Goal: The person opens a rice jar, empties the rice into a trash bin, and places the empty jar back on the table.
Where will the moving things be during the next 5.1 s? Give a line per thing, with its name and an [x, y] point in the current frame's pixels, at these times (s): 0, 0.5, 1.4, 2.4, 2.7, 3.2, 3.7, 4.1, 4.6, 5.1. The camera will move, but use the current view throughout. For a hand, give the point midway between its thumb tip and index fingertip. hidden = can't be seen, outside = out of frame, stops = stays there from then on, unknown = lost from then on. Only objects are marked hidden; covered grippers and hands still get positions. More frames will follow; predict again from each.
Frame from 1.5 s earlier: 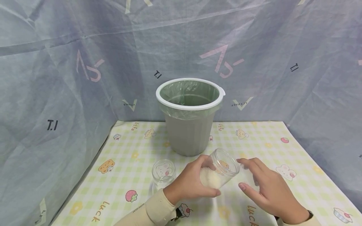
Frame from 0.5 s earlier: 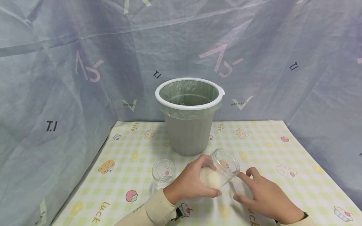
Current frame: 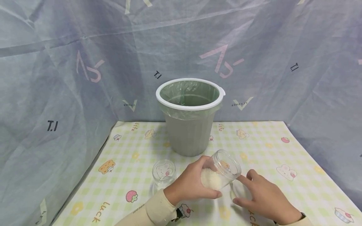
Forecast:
right hand: [233, 189] [234, 196] [233, 197] [236, 193] [232, 176] [231, 151] [226, 128] [222, 107] [215, 98] [212, 95]

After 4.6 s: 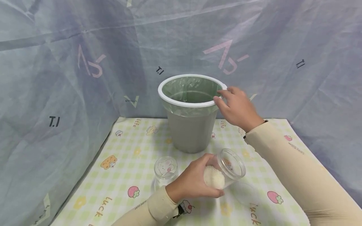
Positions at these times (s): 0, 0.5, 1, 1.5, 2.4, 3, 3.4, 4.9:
clear plastic rice jar: [224, 170] [225, 171] [225, 171] [224, 170] [220, 163] [212, 151] [204, 141] [181, 100]
left hand: [222, 179] [222, 179] [223, 179] [223, 179] [217, 171] [210, 158] [201, 148] [178, 108]
right hand: [218, 95] [215, 92] [211, 90] [212, 88] [215, 86] stops

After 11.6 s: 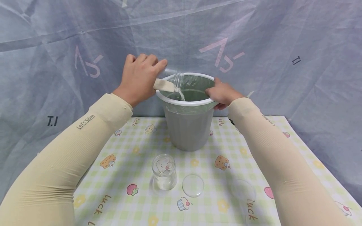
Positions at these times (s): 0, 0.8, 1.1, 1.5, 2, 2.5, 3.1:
clear plastic rice jar: [166, 79] [166, 76] [167, 76] [168, 75] [168, 74] stops
left hand: [158, 74] [158, 70] [159, 68] [160, 64] [162, 62] [162, 60] [166, 58]

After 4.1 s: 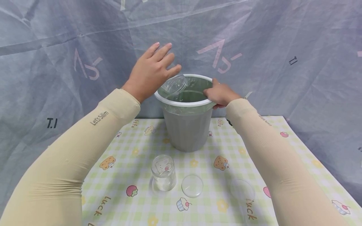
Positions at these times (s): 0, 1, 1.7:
clear plastic rice jar: [171, 76] [177, 83] [169, 76]
left hand: [171, 65] [178, 75] [171, 67]

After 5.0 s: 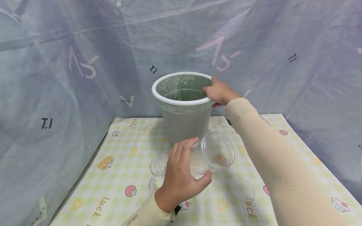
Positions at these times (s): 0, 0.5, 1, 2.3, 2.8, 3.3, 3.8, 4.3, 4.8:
clear plastic rice jar: [210, 154] [213, 158] [214, 164] [218, 178] [217, 179] [218, 181] [218, 183] stops
left hand: [204, 156] [210, 161] [215, 167] [215, 182] [215, 185] [216, 187] [217, 189] [212, 189] [206, 183]

